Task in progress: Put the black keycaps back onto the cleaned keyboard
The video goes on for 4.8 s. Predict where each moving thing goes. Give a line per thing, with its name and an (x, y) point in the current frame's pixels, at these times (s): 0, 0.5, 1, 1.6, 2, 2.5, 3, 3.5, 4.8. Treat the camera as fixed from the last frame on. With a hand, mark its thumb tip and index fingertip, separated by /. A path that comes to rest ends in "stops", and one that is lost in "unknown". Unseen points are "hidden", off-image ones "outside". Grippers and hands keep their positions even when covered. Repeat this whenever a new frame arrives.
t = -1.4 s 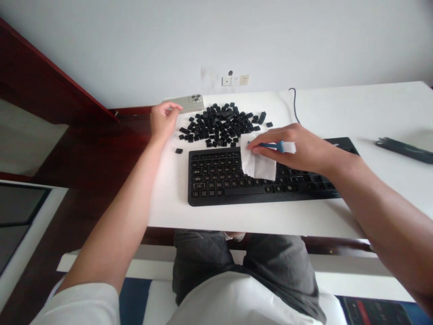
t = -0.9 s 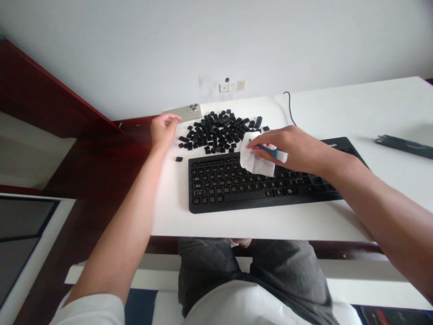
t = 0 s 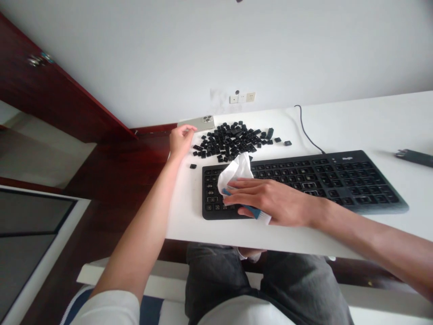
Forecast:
white tissue: (235, 172) (229, 172) (214, 180) (258, 185) (254, 183) (260, 176) (343, 182) (230, 167) (389, 122)
small blue cleaning brush: (249, 209) (241, 202) (215, 217) (268, 219) (257, 218) (243, 207) (380, 173) (251, 184) outside
right hand: (243, 210)/(224, 204) (235, 210)/(217, 198) (211, 222)/(197, 209) (267, 225)/(241, 204) (247, 215)/(238, 207) (237, 197)/(239, 202) (341, 167)/(354, 166) (241, 180)/(239, 183) (428, 112)/(422, 113)

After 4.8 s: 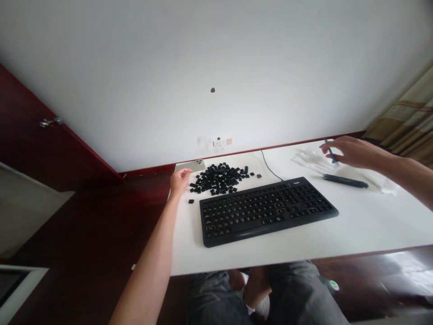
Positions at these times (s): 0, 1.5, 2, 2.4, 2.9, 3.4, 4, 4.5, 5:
small blue cleaning brush: (332, 153) (312, 176) stops
black keycap: (191, 201) (229, 179) (228, 177) (231, 180) (231, 180) (232, 180) (255, 194) (248, 207) (211, 168)
left hand: (189, 173)/(192, 172) (227, 180)/(227, 171) (236, 181)/(237, 171) (232, 180)/(233, 170) (230, 181)/(232, 169) (231, 181)/(233, 172) (212, 166)/(213, 165) (176, 169)/(178, 167) (208, 169)/(208, 163)
right hand: (325, 154)/(322, 154) (236, 183)/(231, 174) (235, 187)/(231, 182) (232, 184)/(231, 178) (235, 181)/(229, 177) (237, 181)/(231, 179) (255, 194)/(253, 195) (245, 208)/(244, 205) (215, 171)/(213, 169)

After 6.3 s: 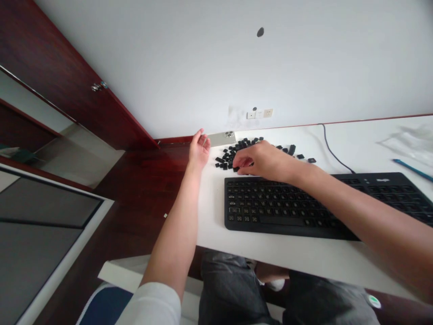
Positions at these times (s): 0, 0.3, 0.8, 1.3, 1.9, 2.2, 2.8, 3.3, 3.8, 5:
black keycap: (235, 169) (231, 182) (228, 182) (231, 181) (230, 180) (230, 181) (232, 175) (228, 183) (228, 186) (230, 181)
right hand: (240, 171)/(234, 169) (233, 183)/(229, 184) (233, 184)/(224, 183) (233, 178)/(226, 177) (233, 180)/(232, 182) (232, 180)/(232, 185) (233, 174)/(232, 178) (233, 182)/(226, 184) (230, 183)/(228, 187) (233, 181)/(228, 182)

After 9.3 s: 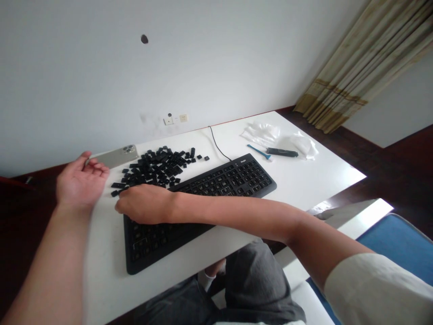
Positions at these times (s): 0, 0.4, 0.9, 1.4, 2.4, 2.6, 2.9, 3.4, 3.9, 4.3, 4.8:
left hand: (91, 159)/(87, 155) (93, 160)/(88, 155) (93, 160)/(87, 155) (90, 158)/(88, 155) (86, 156)/(88, 152) (84, 156)/(86, 151) (84, 156)/(85, 150) (85, 156)/(85, 149) (85, 156)/(86, 149) (79, 156)/(86, 150) (80, 156)/(89, 149)
right hand: (126, 207)/(129, 213) (124, 207)/(126, 215) (126, 206)/(128, 214) (132, 208)/(129, 214) (144, 197)/(128, 216) (145, 189)/(126, 199) (146, 200)/(149, 201) (150, 204)/(143, 210) (143, 207)/(133, 208) (134, 210)/(125, 213) (130, 212)/(126, 216)

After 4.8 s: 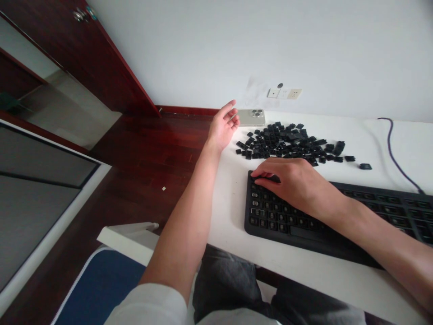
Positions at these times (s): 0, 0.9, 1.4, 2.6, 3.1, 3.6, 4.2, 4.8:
right hand: (258, 177)/(252, 178) (258, 175)/(254, 181) (264, 172)/(252, 171) (271, 175)/(248, 172) (267, 180)/(250, 178) (259, 187)/(257, 179) (264, 183)/(253, 178) (270, 177)/(247, 175)

